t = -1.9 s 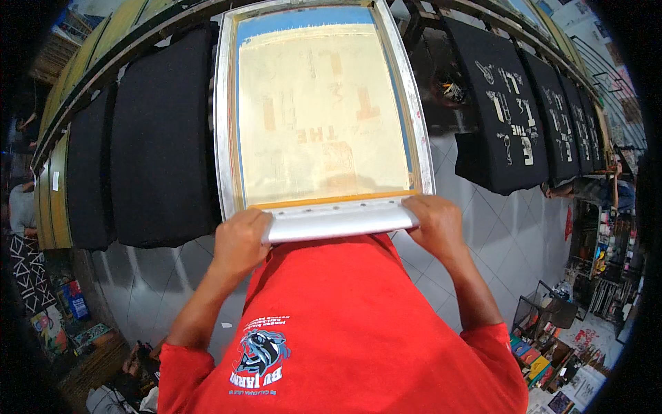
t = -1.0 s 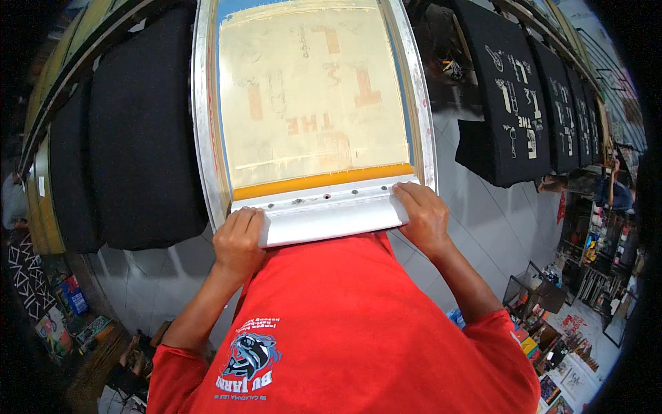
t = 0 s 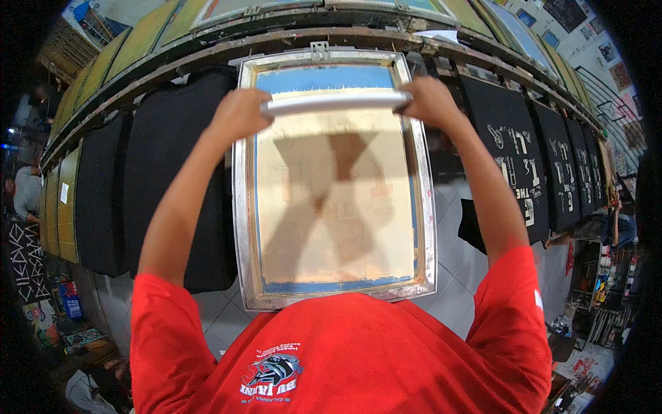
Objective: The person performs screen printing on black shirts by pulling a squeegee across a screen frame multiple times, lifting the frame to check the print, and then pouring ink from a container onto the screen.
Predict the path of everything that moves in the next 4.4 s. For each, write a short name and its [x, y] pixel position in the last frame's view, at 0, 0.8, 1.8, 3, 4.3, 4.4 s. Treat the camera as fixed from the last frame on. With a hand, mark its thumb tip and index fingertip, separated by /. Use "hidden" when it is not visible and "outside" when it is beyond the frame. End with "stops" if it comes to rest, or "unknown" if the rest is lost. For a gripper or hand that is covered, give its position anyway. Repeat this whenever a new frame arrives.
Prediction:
metal squeegee with orange blade: [335, 102] [346, 289] [314, 286] [187, 270] hidden hidden
aluminium screen printing frame: [333, 174] [333, 174] [313, 192] [134, 211] [478, 407] [478, 407]
left hand: [267, 118]/[267, 108] [301, 312]/[287, 283] [204, 263]/[206, 260] [128, 249]/[136, 250] [337, 303]/[325, 294] [363, 291]/[350, 283]
right hand: [398, 112]/[400, 97] [396, 303]/[408, 277] [412, 262]/[410, 254] [250, 254]/[256, 256] [445, 371]/[447, 365] [437, 375]/[434, 375]

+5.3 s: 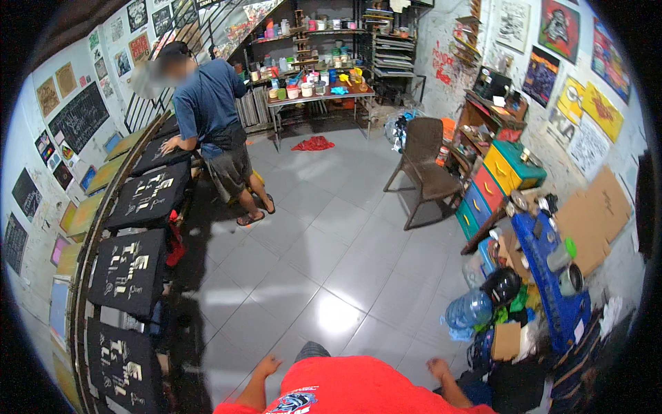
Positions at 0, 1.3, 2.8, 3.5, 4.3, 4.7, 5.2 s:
cream ink container: [273, 94] [273, 94] [269, 93] [274, 54] [289, 43] [281, 48] [369, 148]
left hand: [282, 360]/[276, 360] [276, 175]/[271, 178] [271, 104]/[263, 103] [271, 72]/[264, 63] [281, 60]/[289, 40] [285, 61]/[291, 30] [374, 182]/[396, 76]
right hand: [425, 363]/[428, 365] [373, 147]/[375, 151] [344, 119]/[347, 122] [331, 116]/[330, 119] [297, 158]/[294, 162] [278, 203]/[274, 207] [284, 260]/[279, 266]

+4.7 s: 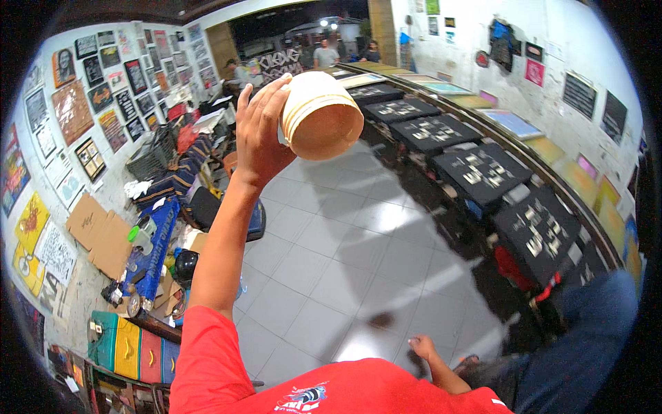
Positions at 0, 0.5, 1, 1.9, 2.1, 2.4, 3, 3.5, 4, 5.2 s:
cream ink container: [322, 116] [271, 90] [281, 114] [298, 77] [307, 72] [314, 64] [351, 60] [362, 65] [364, 67] [367, 68]
left hand: [316, 128]/[293, 88] [272, 102]/[257, 79] [287, 136]/[274, 126] [297, 88]/[289, 84] [306, 84]/[300, 79] [312, 76]/[310, 66] [356, 69]/[361, 64] [369, 76]/[374, 72] stops
right hand: [409, 343]/[413, 341] [379, 282]/[384, 281] [382, 236]/[389, 242] [353, 165]/[357, 171] [351, 159]/[356, 164] [346, 137]/[351, 142] [327, 134]/[326, 138] [318, 124]/[318, 127] stops

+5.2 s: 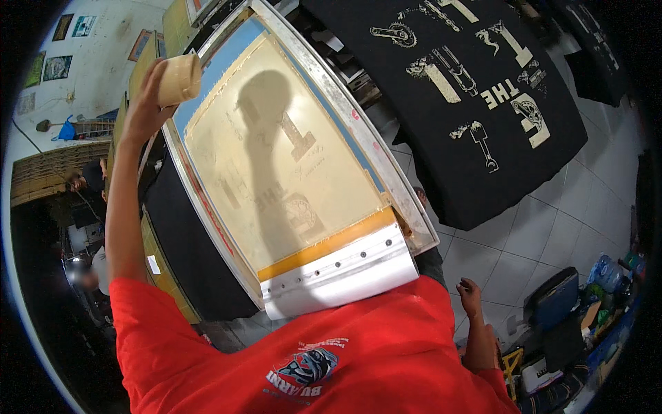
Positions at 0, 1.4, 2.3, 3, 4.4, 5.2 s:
cream ink container: [179, 80] [189, 93] [193, 92] [193, 91] [200, 83] [216, 67]
left hand: [176, 102]/[170, 65] [175, 110]/[181, 75] [177, 106]/[188, 75] [177, 104]/[187, 73] [183, 95]/[193, 65] [198, 81]/[211, 49]

